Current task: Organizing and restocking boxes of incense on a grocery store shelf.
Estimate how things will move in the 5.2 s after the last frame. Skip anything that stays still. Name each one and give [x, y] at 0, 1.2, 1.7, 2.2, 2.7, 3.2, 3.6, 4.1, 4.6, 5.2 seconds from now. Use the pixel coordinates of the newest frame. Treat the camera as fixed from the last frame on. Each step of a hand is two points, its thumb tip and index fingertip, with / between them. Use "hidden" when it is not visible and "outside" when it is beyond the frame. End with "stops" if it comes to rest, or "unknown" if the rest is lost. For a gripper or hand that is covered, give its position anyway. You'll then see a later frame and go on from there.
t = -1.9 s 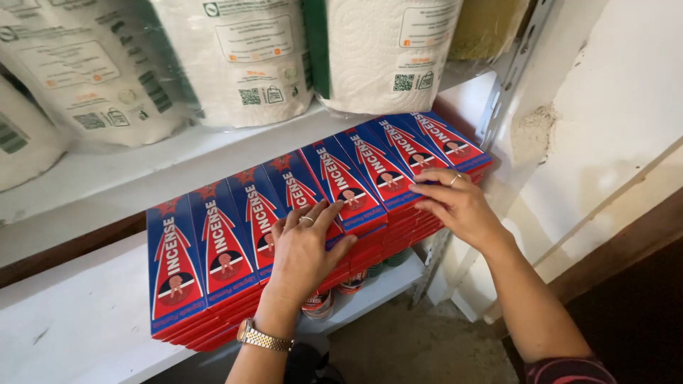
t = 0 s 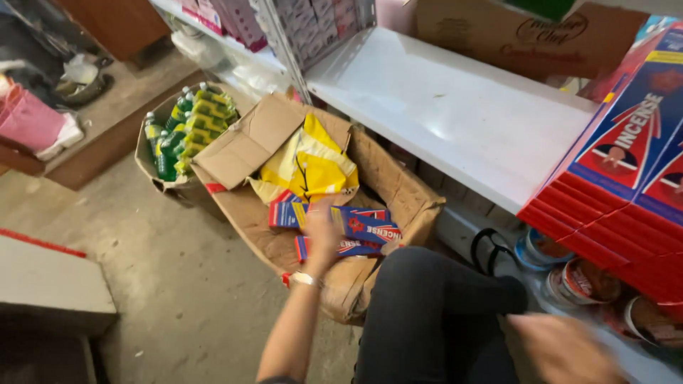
blue and red incense box: [320, 217] [364, 235] outside outside outside outside stops
left hand: [340, 217]/[335, 205] [289, 198]/[290, 183] unknown
right hand: [482, 368]/[471, 352] [539, 308]/[544, 253] outside outside outside outside outside outside outside [449, 318]/[447, 305]

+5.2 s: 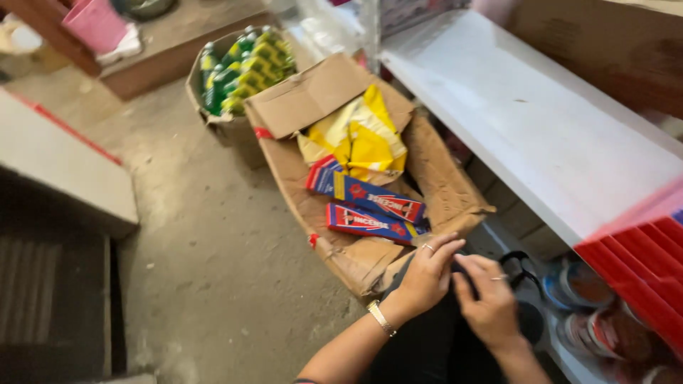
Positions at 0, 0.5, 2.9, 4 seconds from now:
blue and red incense box: [368, 196] [368, 196] [524, 170] outside
left hand: [455, 266]/[463, 244] [326, 188]/[302, 170] [445, 273]/[445, 240] outside
right hand: [462, 275]/[464, 262] [444, 281]/[444, 263] [607, 338]/[614, 302] outside

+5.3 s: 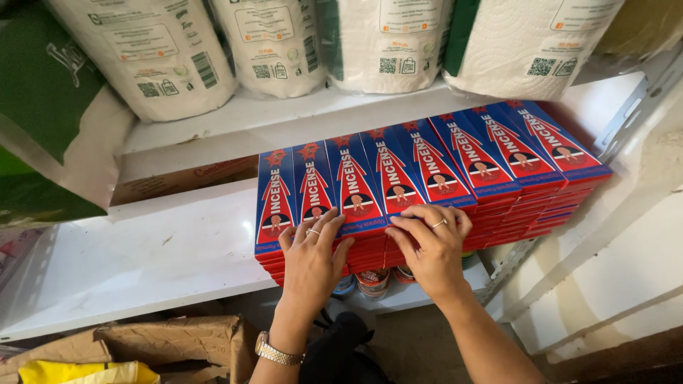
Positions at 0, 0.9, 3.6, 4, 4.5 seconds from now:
blue and red incense box: hidden hidden outside outside [259, 271]
left hand: [350, 241]/[340, 216] [350, 240]/[341, 215] outside outside outside
right hand: [389, 232]/[395, 221] [388, 231]/[395, 221] [379, 291]/[379, 282] [334, 324]/[310, 300] [374, 303]/[362, 284]

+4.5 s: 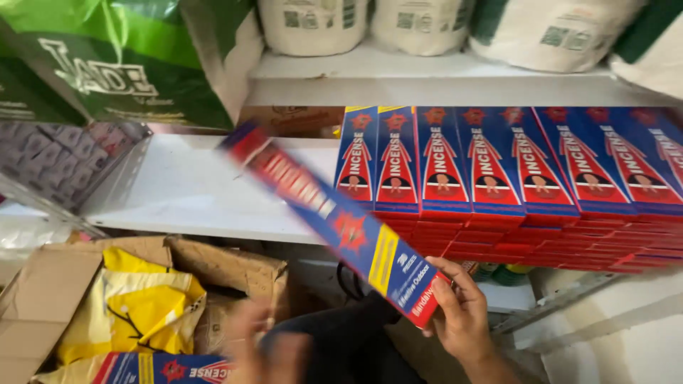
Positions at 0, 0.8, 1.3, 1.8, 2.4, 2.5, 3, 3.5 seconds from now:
blue and red incense box: [336, 222] [397, 193] [358, 264] [344, 327] [366, 187] [390, 185] [406, 174] [403, 160]
left hand: [294, 333]/[260, 305] [374, 290]/[368, 264] [206, 280]/[206, 257] [172, 343]/[181, 319] [345, 231]/[327, 222] [367, 226]/[351, 215] [400, 245]/[403, 223] [394, 230]/[405, 211]
right hand: [440, 282]/[430, 262] [406, 287]/[412, 265] [491, 280]/[474, 261] [496, 285]/[466, 274] [464, 250]/[470, 237] [456, 235]/[463, 218] [455, 234]/[452, 219] [455, 234]/[451, 220]

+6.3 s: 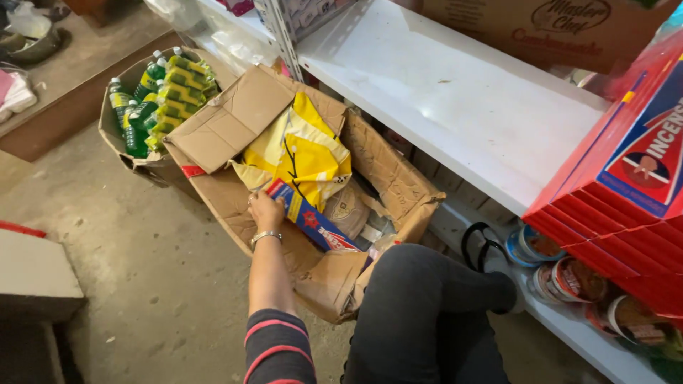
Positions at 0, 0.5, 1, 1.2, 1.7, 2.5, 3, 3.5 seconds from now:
blue and red incense box: [312, 219] [294, 162] [381, 192] [438, 225] [625, 218] [597, 126] [614, 128] [614, 134]
left hand: [280, 197]/[258, 187] [235, 156]/[215, 150] [290, 142]/[276, 130] [346, 138]/[335, 120] [544, 206]/[539, 140] [571, 134]/[575, 116] [585, 193]/[604, 136] [583, 191]/[601, 140]

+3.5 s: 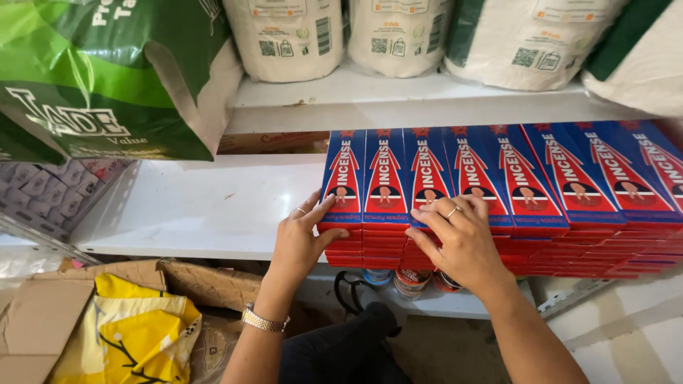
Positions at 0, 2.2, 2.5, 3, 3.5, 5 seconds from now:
blue and red incense box: [474, 174] [529, 210] [528, 226] [529, 224] [530, 221] [546, 209]
left hand: [346, 234]/[332, 194] [611, 350]/[587, 275] [572, 319]/[606, 260] [573, 302]/[605, 267] [574, 297]/[605, 263] [582, 287]/[633, 249]
right hand: [411, 236]/[416, 217] [638, 291]/[596, 262] [622, 340]/[593, 283] [607, 329]/[635, 304] [610, 325]/[636, 301] [632, 314]/[668, 290]

